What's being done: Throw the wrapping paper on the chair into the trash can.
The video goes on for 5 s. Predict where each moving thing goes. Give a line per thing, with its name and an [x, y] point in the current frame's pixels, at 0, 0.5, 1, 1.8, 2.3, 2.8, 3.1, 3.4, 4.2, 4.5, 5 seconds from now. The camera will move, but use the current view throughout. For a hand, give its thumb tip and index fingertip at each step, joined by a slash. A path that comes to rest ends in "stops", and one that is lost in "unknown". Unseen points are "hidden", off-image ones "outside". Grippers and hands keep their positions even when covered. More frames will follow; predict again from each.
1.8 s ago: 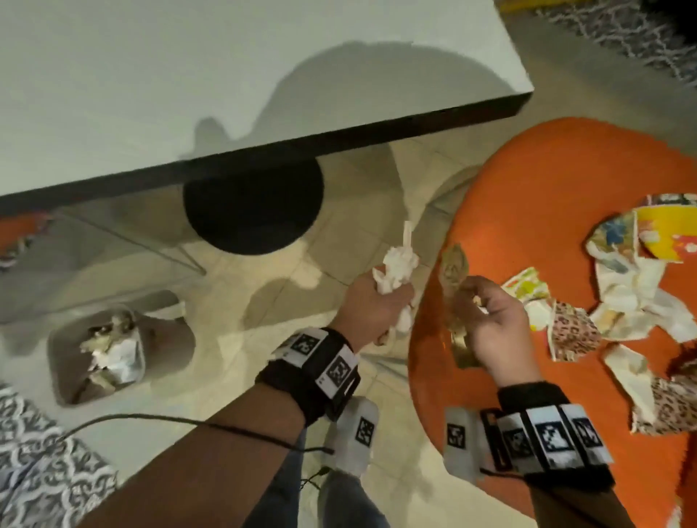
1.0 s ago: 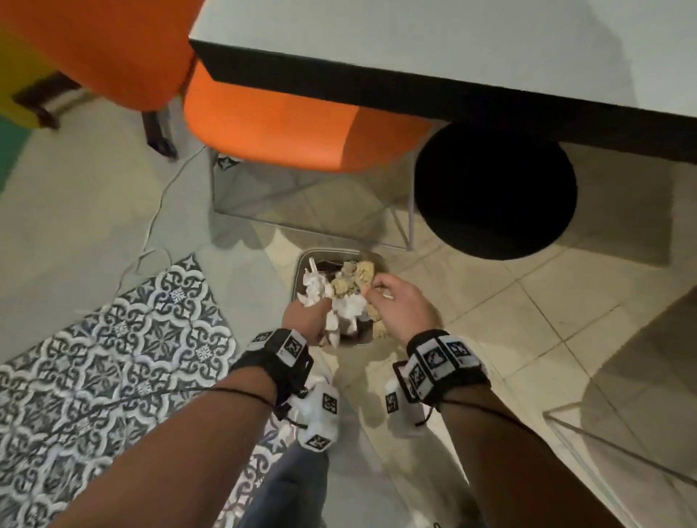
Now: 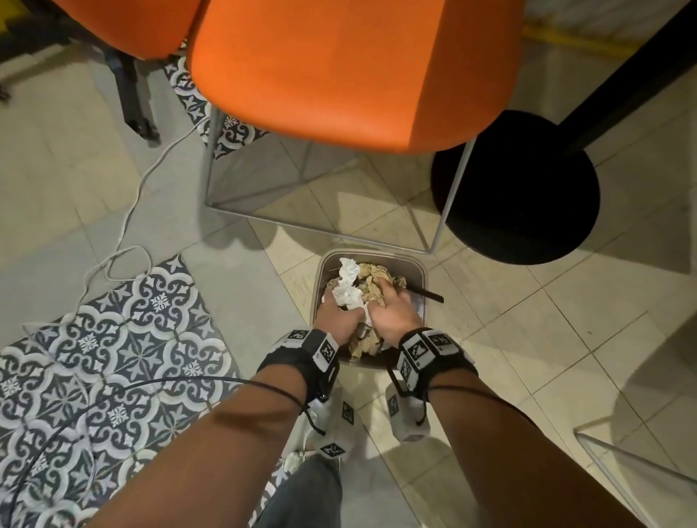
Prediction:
green-yellow and spotted wrapper bunch: outside outside outside outside outside outside outside outside [338, 290] stops
cream and leopard-print wrapper: hidden hidden hidden outside outside outside outside outside [385, 300] [377, 308] [382, 314]
left hand: [362, 315]/[329, 286] [377, 311]/[353, 294] outside outside outside outside outside outside [347, 307]/[331, 279] [363, 343]/[350, 302] [521, 350]/[514, 322]
right hand: [371, 299]/[380, 276] [411, 316]/[417, 282] outside outside outside outside outside outside [371, 318]/[395, 280] [373, 332]/[389, 282] [569, 348]/[578, 302]

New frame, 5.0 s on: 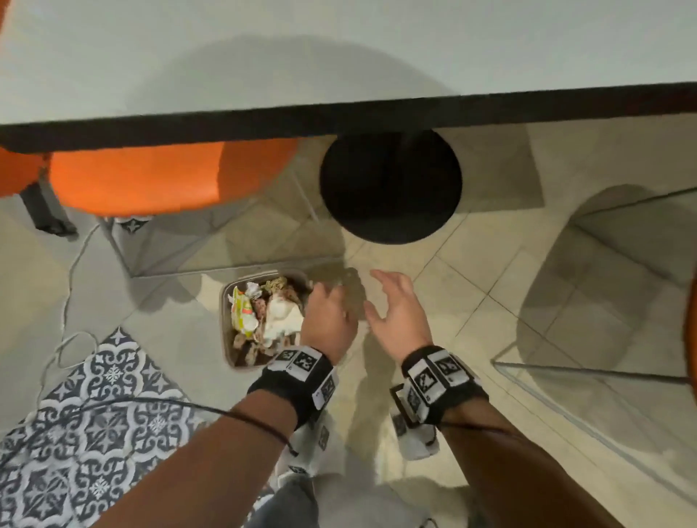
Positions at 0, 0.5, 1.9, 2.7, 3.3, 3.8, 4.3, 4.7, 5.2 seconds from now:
leopard-print wrapper: outside outside outside outside [493, 336] [273, 302] [283, 323] [286, 317] [299, 325]
folded cream wrapper with printed side: outside outside outside outside [405, 322] [239, 309] [253, 315] [248, 309] [247, 319]
left hand: [350, 313]/[347, 294] outside outside outside [422, 317]/[405, 329] [258, 325]/[245, 310] [261, 336]/[263, 322] [274, 347]/[265, 310] [395, 308]/[386, 288]
right hand: [367, 301]/[370, 267] outside outside outside [483, 335]/[478, 314] [264, 307]/[271, 289] [290, 322]/[277, 304] [281, 334]/[281, 290] [414, 291]/[413, 257]

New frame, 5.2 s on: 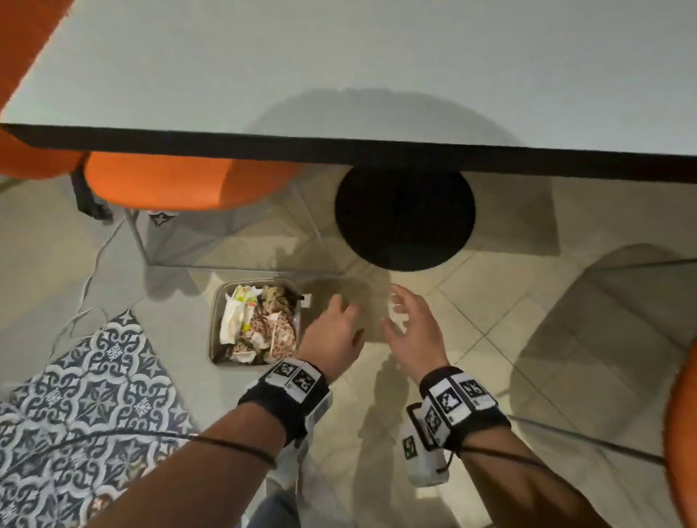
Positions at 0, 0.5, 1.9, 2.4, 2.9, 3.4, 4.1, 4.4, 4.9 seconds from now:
yellow cartoon and floral wrapper bunch: outside outside outside outside outside [490, 360] [205, 309] [225, 313] [224, 309]
plain white wrapper: outside outside outside outside outside [586, 381] [262, 306] [263, 306] [266, 299]
left hand: [363, 330]/[360, 310] outside outside outside outside [511, 378]/[475, 348] [226, 329]/[215, 323] [239, 364]/[241, 345] [249, 351]/[245, 329]
right hand: [383, 317]/[388, 284] outside outside outside outside [598, 399]/[586, 380] [244, 310]/[261, 307] [250, 314]/[265, 315] [258, 301]/[265, 296]

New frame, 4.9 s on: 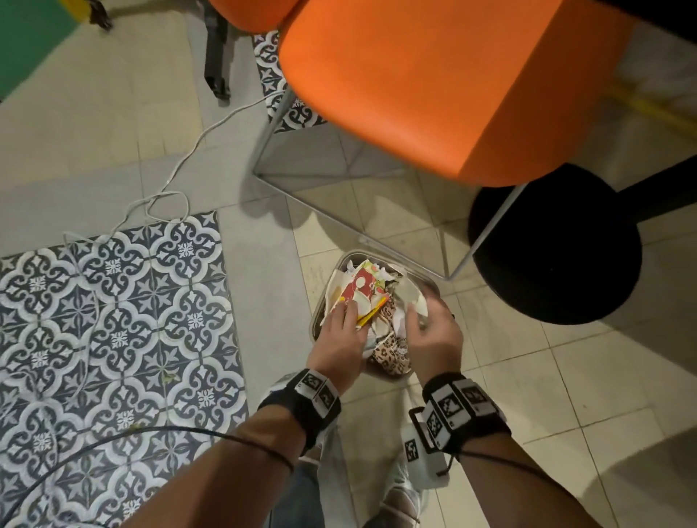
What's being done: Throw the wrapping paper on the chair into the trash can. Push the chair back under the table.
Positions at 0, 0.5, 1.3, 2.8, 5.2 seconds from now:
yellow cartoon and floral wrapper bunch: [363, 294] [363, 292] [366, 295] [376, 316] [376, 316]
plain white wrapper: [408, 300] [392, 304] [405, 308] hidden hidden
left hand: [362, 350]/[362, 319] [371, 334]/[369, 310] [359, 359]/[381, 319] unknown
right hand: [408, 305]/[410, 297] [403, 310]/[406, 293] [407, 314]/[418, 281] unknown

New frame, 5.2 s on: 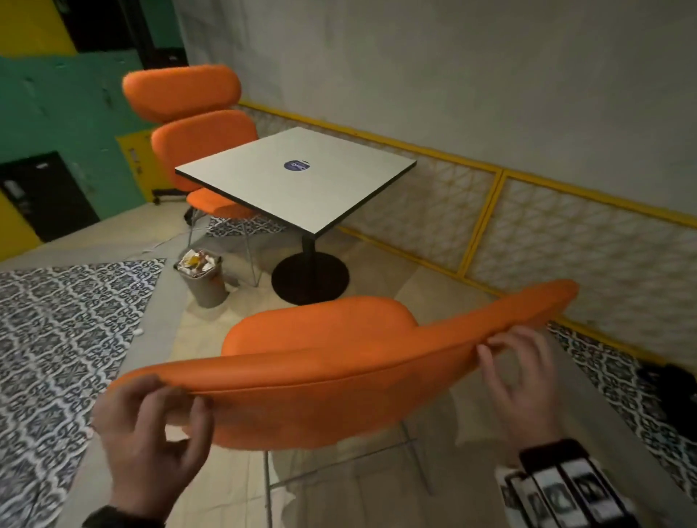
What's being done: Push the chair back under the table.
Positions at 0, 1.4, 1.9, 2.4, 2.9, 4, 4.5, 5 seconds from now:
orange chair: hidden [394, 339] [495, 273] [506, 216] [523, 191] [483, 160] [466, 159] [457, 159]

